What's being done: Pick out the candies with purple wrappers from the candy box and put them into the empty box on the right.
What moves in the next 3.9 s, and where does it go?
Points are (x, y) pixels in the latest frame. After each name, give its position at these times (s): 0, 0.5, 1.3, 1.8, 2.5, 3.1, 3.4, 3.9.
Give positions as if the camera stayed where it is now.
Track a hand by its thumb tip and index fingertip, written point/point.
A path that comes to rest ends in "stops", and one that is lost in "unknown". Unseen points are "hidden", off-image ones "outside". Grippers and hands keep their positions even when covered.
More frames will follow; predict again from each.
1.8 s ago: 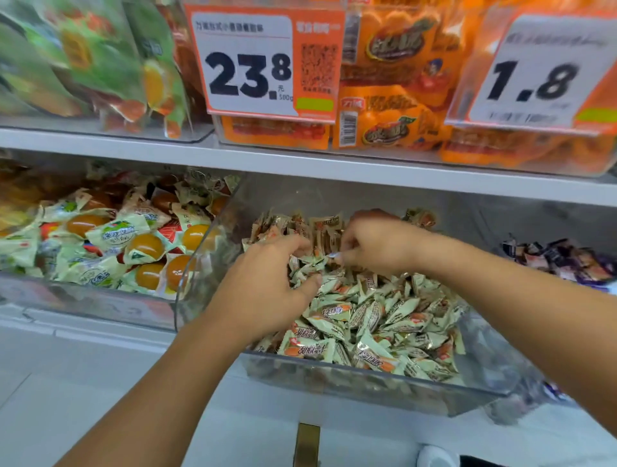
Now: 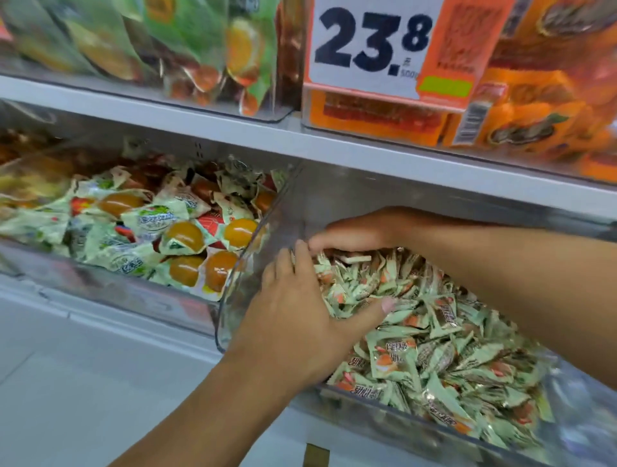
purple-wrapped candy: hidden hidden hidden hidden hidden hidden (329, 271) outside
left hand: (391, 302)/(310, 235) (404, 329)/(343, 259) (421, 343)/(383, 299) (422, 354)/(378, 294) (336, 305)/(328, 275) (297, 280)/(305, 261) (320, 268)/(314, 249) (603, 343)/outside
right hand: (313, 255)/(326, 265) (447, 313)/(433, 314) (348, 251)/(337, 258) (388, 264)/(391, 279) (318, 278)/(337, 285) (315, 282)/(335, 276) (332, 272)/(342, 272) outside/(611, 308)

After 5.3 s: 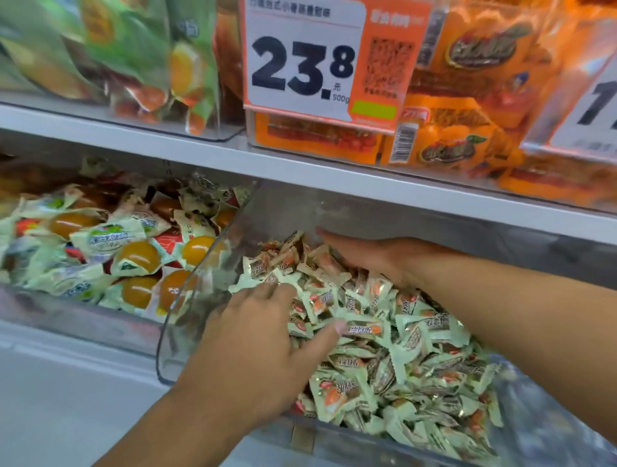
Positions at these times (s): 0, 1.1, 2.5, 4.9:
left hand: (350, 320)/(309, 284) (429, 399)/(390, 322) (420, 383)/(359, 322) (264, 353)/(298, 295)
right hand: (317, 231)/(325, 260) (375, 236)/(383, 268) (422, 301)/(398, 292) unknown

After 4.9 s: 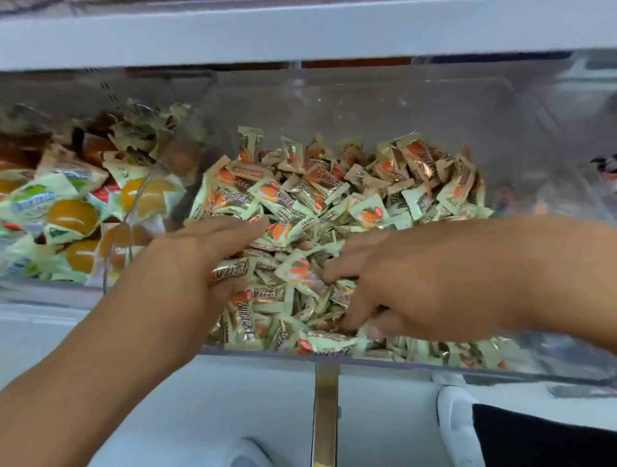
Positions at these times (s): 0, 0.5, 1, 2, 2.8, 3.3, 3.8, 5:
clear plastic box of green-wrapped candies: (342, 236) (342, 236) (354, 256) (369, 237) (369, 256) (365, 254) (364, 246) (364, 246)
left hand: (244, 296)/(268, 227) (194, 226)/(226, 188) (195, 271)/(230, 237) (226, 274)/(235, 260) (259, 295)/(283, 289) (240, 290)/(238, 283) (270, 266)/(261, 214) (324, 413)/(304, 317)

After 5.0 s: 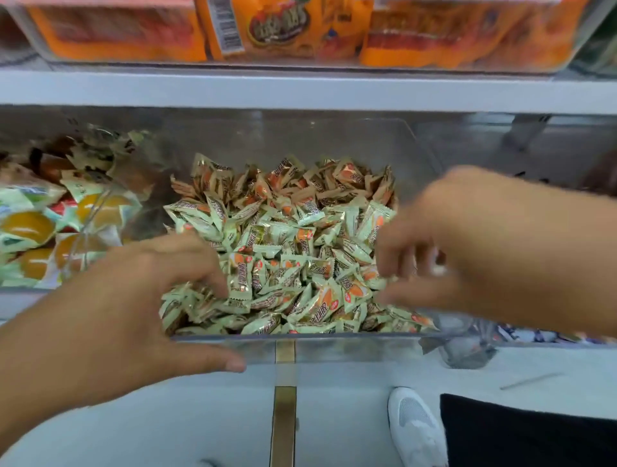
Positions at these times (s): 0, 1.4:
left hand: (244, 369)/(237, 302) (469, 293)/(492, 290)
right hand: (360, 317)/(367, 288) (610, 314)/(616, 307)

